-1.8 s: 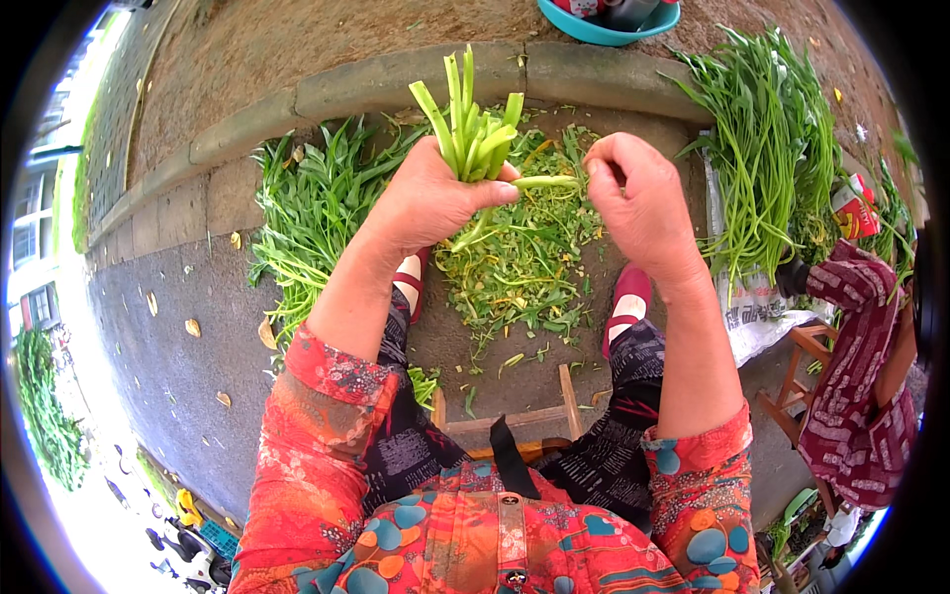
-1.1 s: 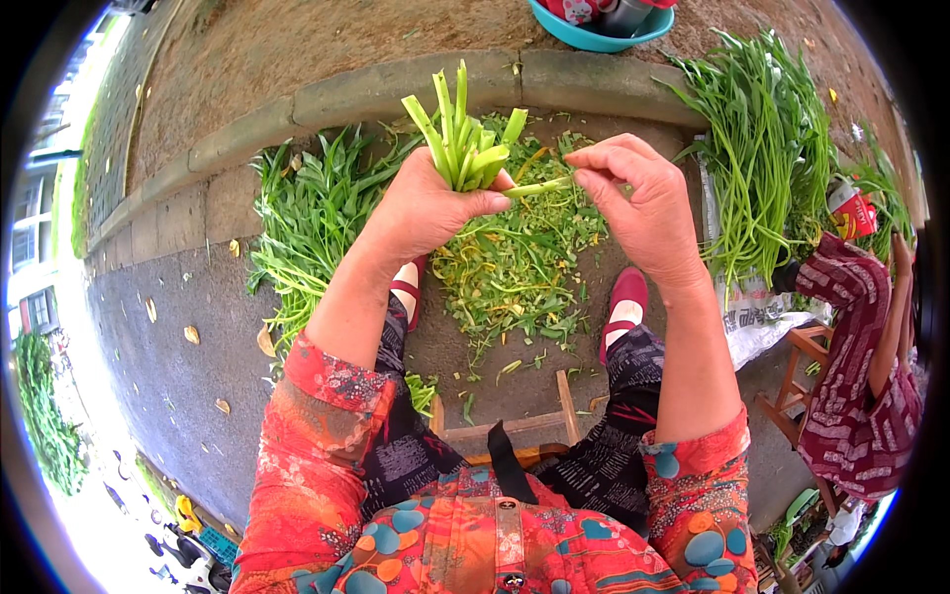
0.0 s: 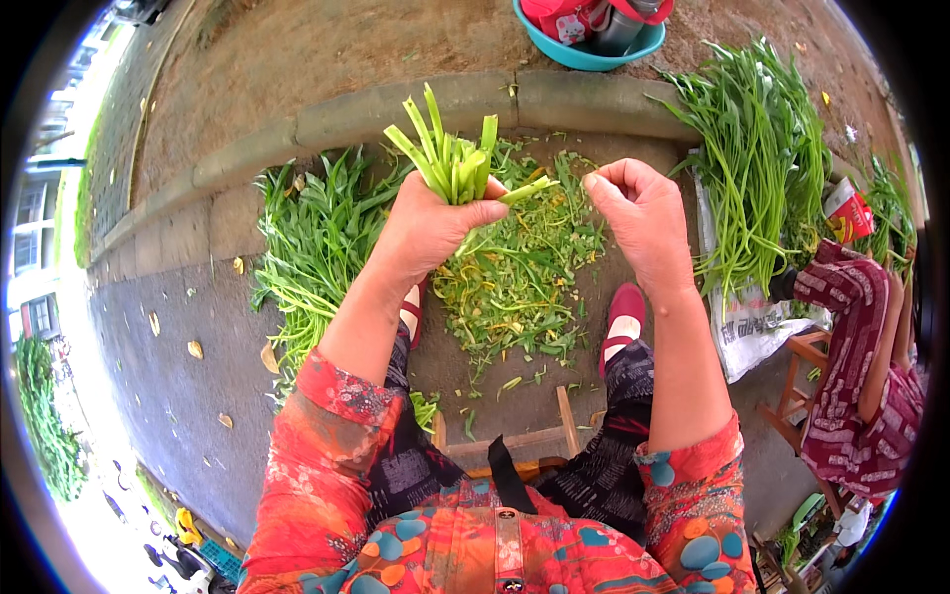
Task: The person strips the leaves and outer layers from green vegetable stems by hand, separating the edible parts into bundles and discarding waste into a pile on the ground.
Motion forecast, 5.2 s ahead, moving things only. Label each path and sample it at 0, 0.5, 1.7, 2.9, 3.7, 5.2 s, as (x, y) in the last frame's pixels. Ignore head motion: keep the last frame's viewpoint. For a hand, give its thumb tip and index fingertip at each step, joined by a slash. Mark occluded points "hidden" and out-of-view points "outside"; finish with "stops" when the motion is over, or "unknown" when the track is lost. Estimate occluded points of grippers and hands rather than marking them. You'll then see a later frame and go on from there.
left hand: (504, 209)/(500, 194) (507, 210)/(503, 196) (513, 204)/(507, 197) (509, 215)/(507, 204) (522, 207)/(517, 197) (497, 168)/(496, 163)
right hand: (593, 182)/(592, 188) (573, 182)/(566, 190) (614, 182)/(621, 188) (563, 215)/(568, 211) (577, 200)/(576, 198) (547, 214)/(551, 216)

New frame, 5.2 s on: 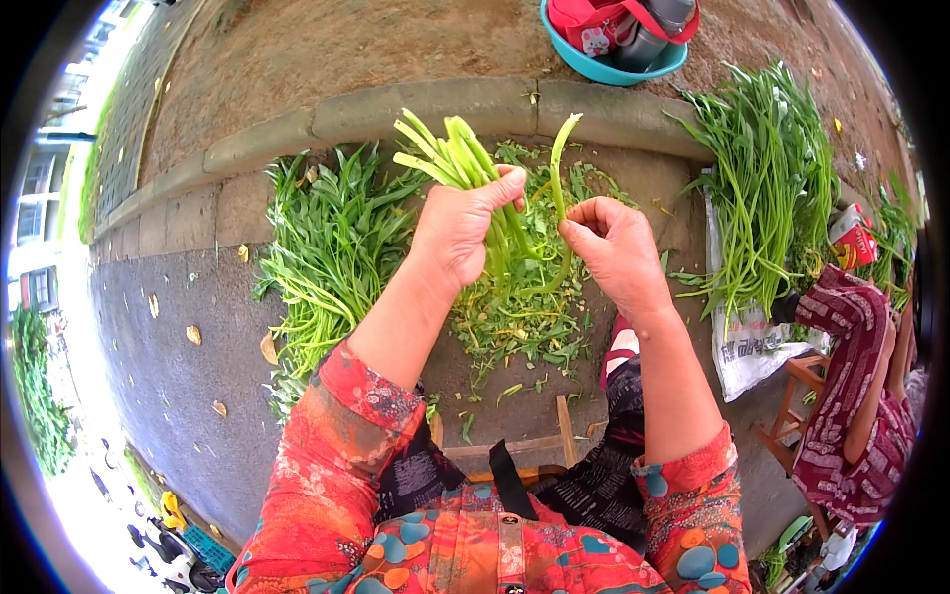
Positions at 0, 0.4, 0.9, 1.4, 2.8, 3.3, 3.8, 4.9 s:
bunch of green vegetable stems: (475, 178) (485, 178) (499, 186) (504, 194) (492, 184) (508, 197) (460, 176) (459, 148)
single long green stem: hidden hidden hidden hidden hidden (550, 221) (507, 193) (542, 208)
left hand: (522, 176)/(519, 171) (537, 185)/(532, 173) (549, 212)/(543, 199) (549, 225)/(547, 208) (532, 215)/(531, 201) (552, 232)/(544, 217) (484, 149)/(495, 149) (515, 148)/(503, 138)
right hand: (566, 225)/(569, 227) (550, 236)/(552, 236) (618, 190)/(604, 193) (611, 197)/(604, 205) (603, 203)/(596, 207) (612, 210)/(615, 214) (621, 195)/(620, 195) (554, 216)/(541, 216)

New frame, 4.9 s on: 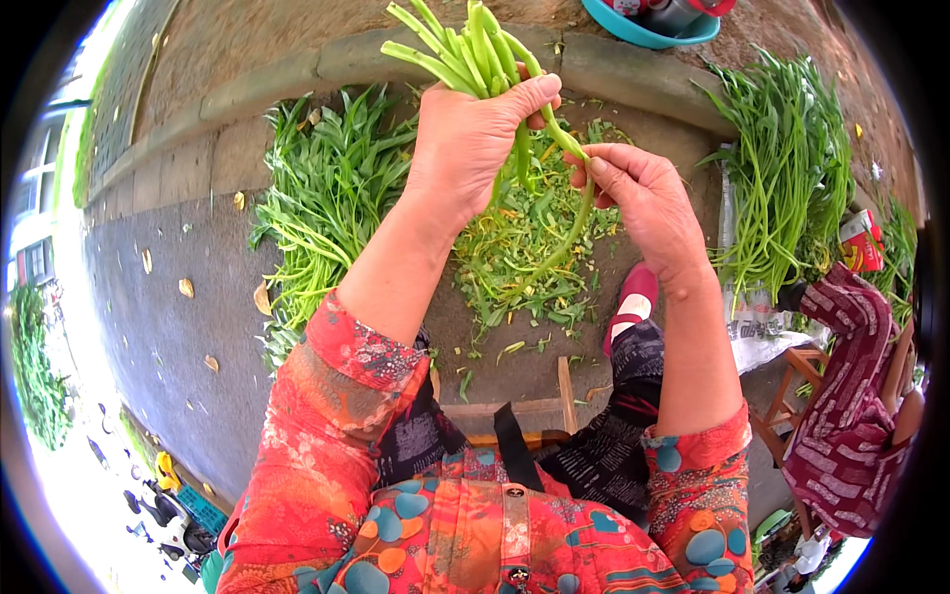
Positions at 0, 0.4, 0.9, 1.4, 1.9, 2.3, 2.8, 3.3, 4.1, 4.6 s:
bunch of green vegetable stems: (490, 77) (533, 82) (533, 84) (492, 78) (440, 69) (461, 75) (534, 124) (535, 119) (539, 126) (546, 126)
single long green stem: (576, 151) (579, 165) (581, 181) (585, 159) (591, 139) (537, 115) (586, 144) (599, 138) (607, 154) (606, 151)
left hand: (554, 83)/(539, 72) (592, 109)/(578, 96) (586, 103)/(575, 91) (562, 87)/(552, 78) (468, 31)/(468, 26) (515, 59)/(518, 51) (590, 153)/(588, 139) (598, 139)/(591, 136) (596, 164)/(593, 148) (597, 167)/(588, 150)
right hand: (586, 162)/(570, 161) (588, 161)/(588, 155) (590, 161)/(579, 167) (594, 161)/(577, 173) (615, 166)/(600, 160) (619, 177)/(606, 175) (670, 138)/(653, 129) (669, 133)/(651, 133) (664, 140)/(652, 138) (659, 141)/(652, 138)

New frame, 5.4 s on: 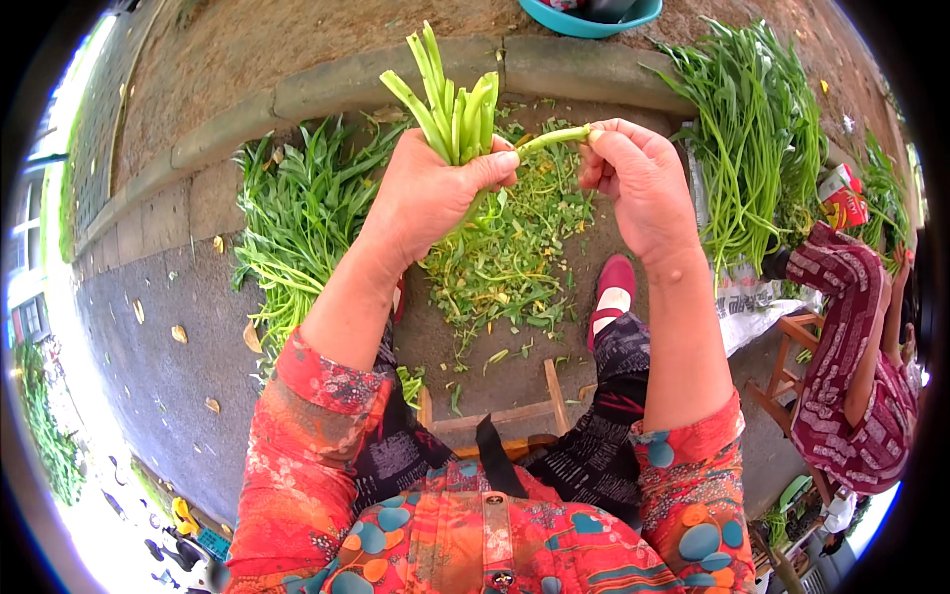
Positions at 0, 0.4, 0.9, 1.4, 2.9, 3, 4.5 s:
bunch of green vegetable stems: (459, 138) (453, 137) (441, 125) (449, 134) (433, 128) stops
single long green stem: (522, 148) (515, 150) (501, 137) (505, 151) (488, 147) (489, 148) (494, 157)
left hand: (513, 158)/(504, 154) (504, 154)/(497, 150) (491, 138)/(487, 136) (502, 151)/(497, 149) (486, 147)/(479, 148) (486, 149)/(479, 148) (493, 154)/(485, 149)
right hand: (595, 131)/(587, 148) (633, 124)/(627, 144) (595, 134)/(590, 130) (578, 136)/(571, 136) (578, 143)/(580, 131) (576, 143)/(578, 131) (580, 136)/(574, 123)

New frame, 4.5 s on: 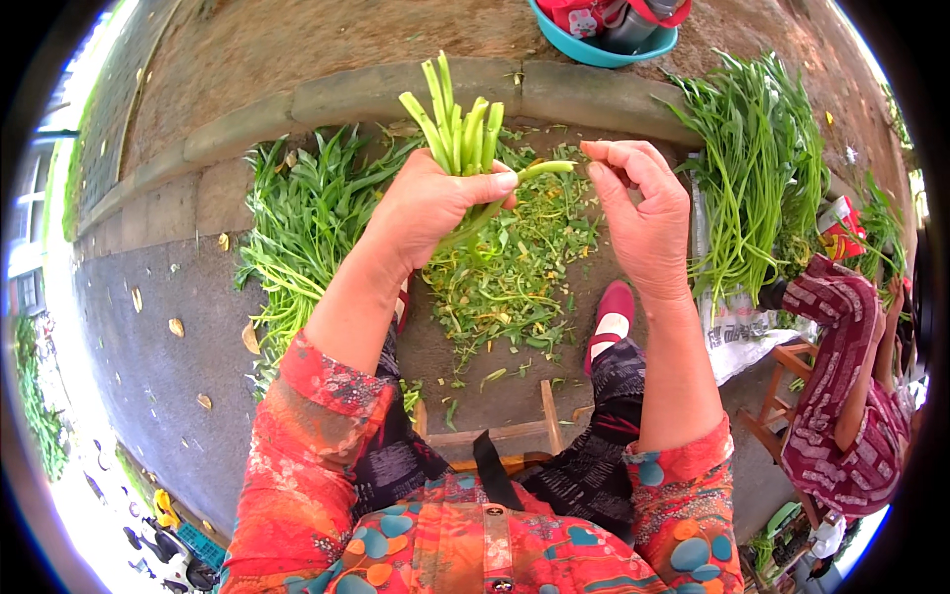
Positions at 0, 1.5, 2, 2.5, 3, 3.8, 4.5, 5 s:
bunch of green vegetable stems: (465, 153) (455, 160) (470, 149) (419, 131) (415, 129) (466, 147) (493, 162) (482, 157)
single long green stem: (515, 181) (493, 185) (526, 198) (583, 193) (673, 173) (558, 190) (560, 179) (549, 166)
left hand: (514, 179)/(506, 173) (482, 126)/(495, 128) (509, 128)/(514, 126) (477, 116)/(472, 114) (476, 120)/(466, 118) (528, 146)/(525, 137) (555, 198)/(541, 179) (543, 184)/(529, 169)
right hand: (598, 167)/(593, 154) (610, 159)/(594, 149) (526, 196)/(525, 198) (601, 163)/(578, 158) (686, 150)/(663, 132) (572, 181)/(557, 177) (594, 169)/(589, 160) (588, 176)/(582, 175)

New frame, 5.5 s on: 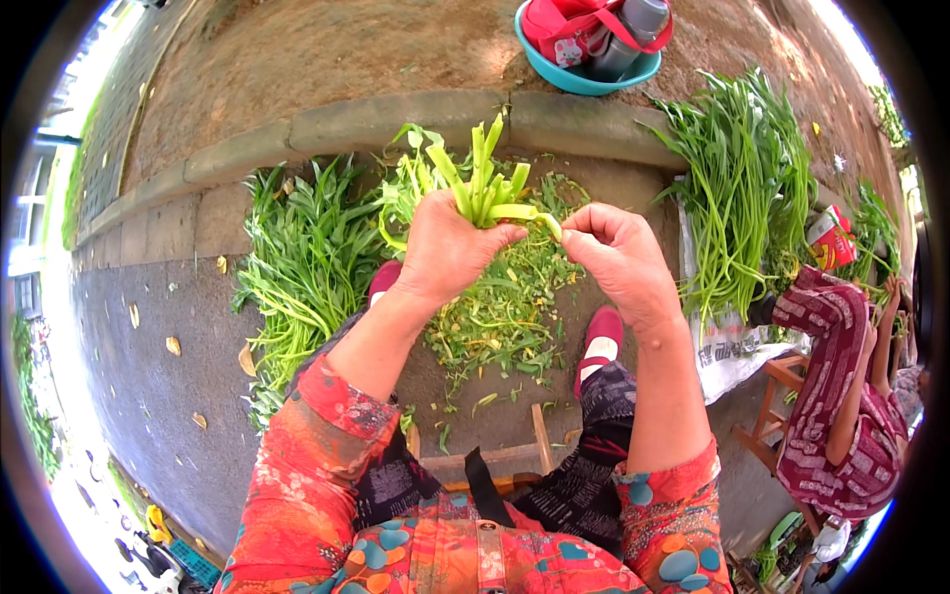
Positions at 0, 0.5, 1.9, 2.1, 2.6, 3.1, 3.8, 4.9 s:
bunch of green vegetable stems: (478, 199) (489, 205) (486, 204) (488, 209) (486, 221) (486, 225) (465, 215) (457, 205)
left hand: (520, 231)/(517, 206) (535, 241)/(520, 223) (532, 234)/(526, 223) (525, 243)/(522, 230) (520, 262)/(517, 241) (517, 265)/(517, 245) (500, 240)/(495, 224) (496, 244)/(488, 230)
right hand: (568, 236)/(563, 240) (587, 225)/(590, 233) (554, 214)/(553, 214) (574, 208)/(566, 206) (570, 233)/(562, 232) (564, 235)/(558, 236) (564, 217)/(556, 224) (596, 207)/(603, 207)

